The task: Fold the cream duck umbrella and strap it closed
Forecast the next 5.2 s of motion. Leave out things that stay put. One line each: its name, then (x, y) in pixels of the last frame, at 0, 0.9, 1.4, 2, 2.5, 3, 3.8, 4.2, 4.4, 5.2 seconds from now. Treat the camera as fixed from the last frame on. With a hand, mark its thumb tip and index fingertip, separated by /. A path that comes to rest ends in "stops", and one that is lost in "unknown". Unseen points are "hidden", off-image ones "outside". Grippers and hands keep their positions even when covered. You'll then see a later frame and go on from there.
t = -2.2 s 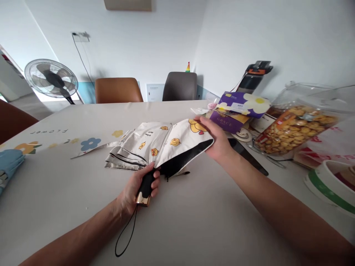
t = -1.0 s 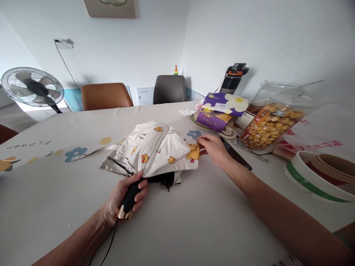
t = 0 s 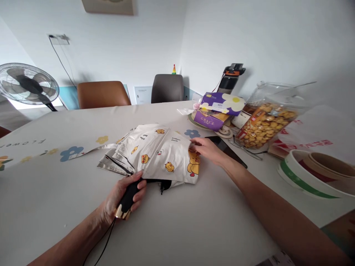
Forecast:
cream duck-print folding umbrella: (150, 155) (150, 156) (150, 156) (147, 157) (145, 158) (141, 158) (130, 159) (136, 154) (147, 154) (153, 160)
left hand: (142, 171)/(138, 187) (144, 172)/(139, 187) (143, 172)/(139, 188) (143, 171)/(140, 185) (142, 171)/(139, 184) (142, 171)/(147, 176) (141, 167)/(148, 174) (142, 172)/(144, 180) (141, 181)/(141, 192) (148, 180)/(153, 194)
right hand: (192, 147)/(187, 144) (195, 135)/(193, 137) (192, 140)/(192, 141) (183, 156)/(179, 155) (196, 167)/(187, 166) (177, 121)/(169, 118) (102, 138)/(95, 133) (165, 126)/(161, 118) (168, 125)/(163, 120) (164, 126)/(166, 129)

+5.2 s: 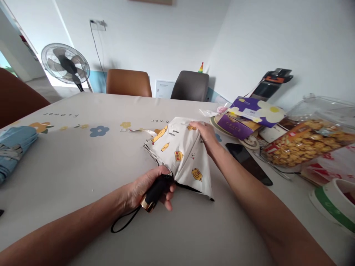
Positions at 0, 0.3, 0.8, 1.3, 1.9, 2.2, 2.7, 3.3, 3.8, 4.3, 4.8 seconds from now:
cream duck-print folding umbrella: (176, 154) (180, 154) (163, 147) (155, 149) (158, 147) (158, 146) (156, 147) (158, 148) (163, 146) (156, 146) (160, 146)
left hand: (170, 171)/(173, 185) (176, 173)/(175, 178) (173, 169)/(167, 183) (166, 164)/(164, 170) (166, 159)/(165, 171) (166, 159)/(165, 172) (166, 159)/(165, 172) (166, 159)/(165, 171) (166, 160)/(167, 172) (164, 165)/(169, 171) (165, 157)/(169, 173)
right hand: (191, 122)/(192, 126) (195, 121)/(196, 125) (170, 106)/(172, 114) (154, 150)/(147, 148) (194, 135)/(195, 139) (189, 145)/(191, 157) (186, 152)/(180, 160) (188, 139)/(186, 139) (195, 120)/(191, 119) (154, 111)/(157, 119) (123, 105)/(133, 114)

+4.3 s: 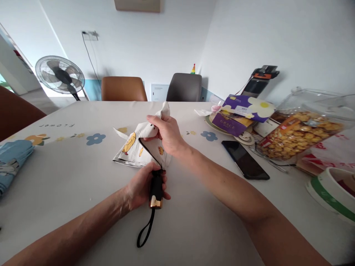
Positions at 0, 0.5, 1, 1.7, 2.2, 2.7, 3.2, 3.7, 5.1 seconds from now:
cream duck-print folding umbrella: (151, 150) (155, 149) (152, 146) (153, 146) (158, 149) (158, 148) (163, 159) (160, 160) (175, 162)
left hand: (161, 168)/(166, 173) (161, 159)/(166, 175) (150, 155)/(159, 164) (151, 154)/(158, 165) (162, 164)/(161, 170) (159, 163)/(161, 170) (168, 176)/(167, 185) (169, 169)/(169, 185) (172, 180)/(164, 207)
right hand: (147, 116)/(150, 123) (115, 113)/(126, 121) (185, 124)/(187, 124) (180, 135)/(180, 135) (184, 125)/(184, 127) (186, 118)/(186, 122) (172, 127)/(169, 133) (162, 138)/(154, 135) (187, 125)/(184, 128)

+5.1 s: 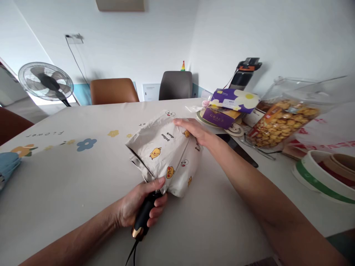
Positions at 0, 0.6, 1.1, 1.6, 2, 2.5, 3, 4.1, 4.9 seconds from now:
cream duck-print folding umbrella: (165, 160) (172, 164) (168, 166) (152, 153) (151, 154) (153, 152) (150, 154) (164, 163) (169, 169)
left hand: (163, 177)/(156, 204) (155, 190)/(179, 190) (176, 193)/(175, 190) (153, 166)/(149, 174) (150, 162)/(148, 173) (150, 159)/(151, 170) (148, 167)/(150, 176) (158, 172)/(155, 188) (161, 175)/(156, 199)
right hand: (174, 122)/(172, 126) (177, 121)/(179, 120) (175, 124)/(180, 125) (175, 114)/(177, 124) (171, 133)/(178, 135) (180, 107)/(175, 116) unknown

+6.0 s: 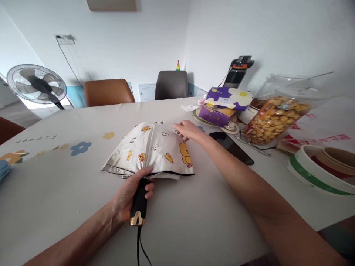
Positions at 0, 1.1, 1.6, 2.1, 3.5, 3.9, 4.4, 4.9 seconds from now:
cream duck-print folding umbrella: (148, 157) (148, 156) (144, 159) (144, 161) (157, 149) (148, 152) (137, 153) (137, 152)
left hand: (152, 167)/(148, 174) (149, 164)/(147, 172) (140, 163)/(147, 174) (146, 166)/(149, 170) (151, 165)/(148, 179) (145, 165)/(143, 173) (137, 164)/(134, 171) (139, 163)/(137, 172)

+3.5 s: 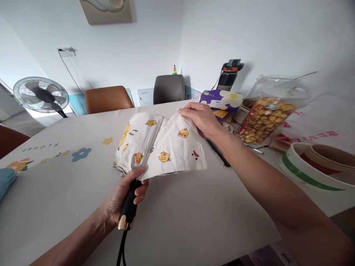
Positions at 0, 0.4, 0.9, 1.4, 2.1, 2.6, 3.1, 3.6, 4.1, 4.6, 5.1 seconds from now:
cream duck-print folding umbrella: (149, 152) (143, 155) (133, 156) (132, 156) (126, 160) (126, 161) (128, 157) (133, 157) (141, 158) (136, 153) (133, 155)
left hand: (145, 168)/(142, 180) (141, 167)/(139, 175) (133, 167)/(130, 174) (135, 166)/(132, 174) (128, 164)/(136, 171) (136, 164)/(134, 174) (129, 163)/(126, 178) (132, 165)/(131, 180) (139, 170)/(138, 175) (133, 170)/(135, 171) (135, 170)/(142, 171)
right hand: (179, 110)/(184, 115) (174, 119)/(179, 119) (165, 145)/(170, 149) (162, 132)/(163, 133) (108, 131)/(110, 133) (112, 129)/(114, 129) unknown

